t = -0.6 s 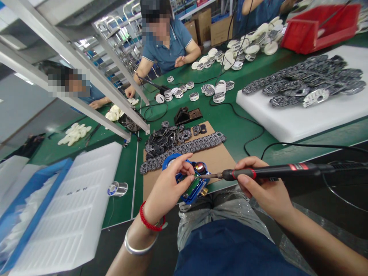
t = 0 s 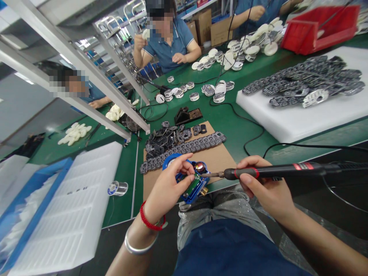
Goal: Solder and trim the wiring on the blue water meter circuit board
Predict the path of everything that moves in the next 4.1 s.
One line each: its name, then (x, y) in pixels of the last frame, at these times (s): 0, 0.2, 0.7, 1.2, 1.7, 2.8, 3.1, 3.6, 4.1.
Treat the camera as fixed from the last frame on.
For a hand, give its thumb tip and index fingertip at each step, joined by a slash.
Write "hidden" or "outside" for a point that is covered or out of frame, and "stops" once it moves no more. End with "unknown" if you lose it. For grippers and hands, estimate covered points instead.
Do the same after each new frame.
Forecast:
black and red soldering iron: (273, 171) (274, 171) (271, 171) (270, 171) (270, 171) (277, 167) (278, 165) (276, 162) (271, 167)
right hand: (239, 173)/(238, 169) (240, 173)/(239, 168) (238, 174)/(238, 170) (236, 174)/(237, 170) (237, 174)/(238, 170) (243, 169)/(245, 164) (245, 165)/(246, 161) (245, 162)/(246, 158) (240, 170)/(241, 165)

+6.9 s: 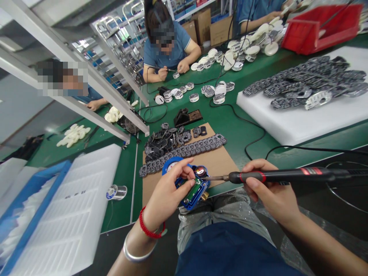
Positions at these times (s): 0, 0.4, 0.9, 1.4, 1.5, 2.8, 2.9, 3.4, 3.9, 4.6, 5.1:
black and red soldering iron: (277, 176) (281, 175) (291, 167) (269, 117) (260, 110) (189, 100) stops
left hand: (192, 181)/(194, 160) (191, 178)/(193, 161) (173, 173)/(176, 161) (148, 187)/(149, 177) (148, 190)/(149, 180) (164, 189)/(167, 176) (178, 194)/(180, 179) (195, 193)/(199, 181) (197, 189)/(201, 180) (191, 183)/(195, 181) (193, 182)/(197, 181)
right hand: (244, 178)/(245, 173) (247, 176)/(249, 171) (262, 163)/(262, 159) (244, 118)/(245, 118) (236, 113)/(238, 115) (186, 108)/(186, 110) (189, 114)/(189, 113) (198, 173)/(191, 164) (198, 175)/(190, 165) (199, 175)/(192, 164) (201, 175)/(194, 164)

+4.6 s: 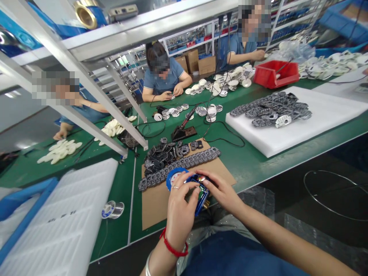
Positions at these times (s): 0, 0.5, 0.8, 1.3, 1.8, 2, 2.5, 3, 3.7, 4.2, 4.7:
left hand: (197, 188)/(200, 186) (198, 187)/(202, 186) (199, 185)/(201, 185) (198, 187)/(200, 186) (194, 185)/(198, 184) (194, 185)/(197, 184) (193, 186)/(196, 185) (185, 189)/(187, 188) unknown
right hand: (203, 181)/(196, 172) (205, 181)/(197, 171) (205, 181)/(197, 171) (209, 181)/(202, 170) (208, 185)/(205, 185) (202, 187)/(204, 188) (198, 186)/(195, 177) (203, 185)/(201, 183) unknown

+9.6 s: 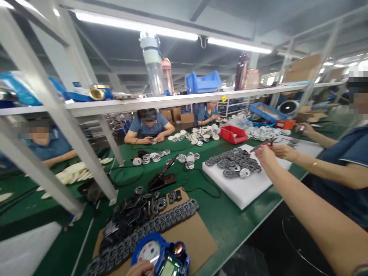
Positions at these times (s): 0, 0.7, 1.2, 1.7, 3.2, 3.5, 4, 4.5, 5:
red-handled wire cutters: hidden hidden (210, 254) (194, 274) outside outside outside outside outside

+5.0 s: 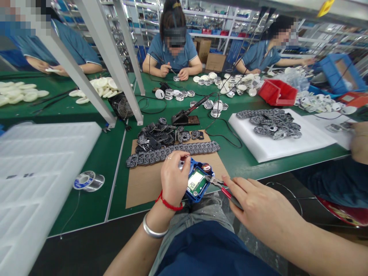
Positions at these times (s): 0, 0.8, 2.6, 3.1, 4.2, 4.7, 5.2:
red-handled wire cutters: (224, 189) (224, 189) (223, 189) (223, 189) (224, 189) (224, 190) (239, 173)
right hand: (232, 197)/(222, 179) (232, 197)/(221, 183) (236, 195)/(223, 184) (230, 196)/(221, 181) (231, 198)/(222, 181) (230, 197)/(222, 182) (244, 180)/(241, 166)

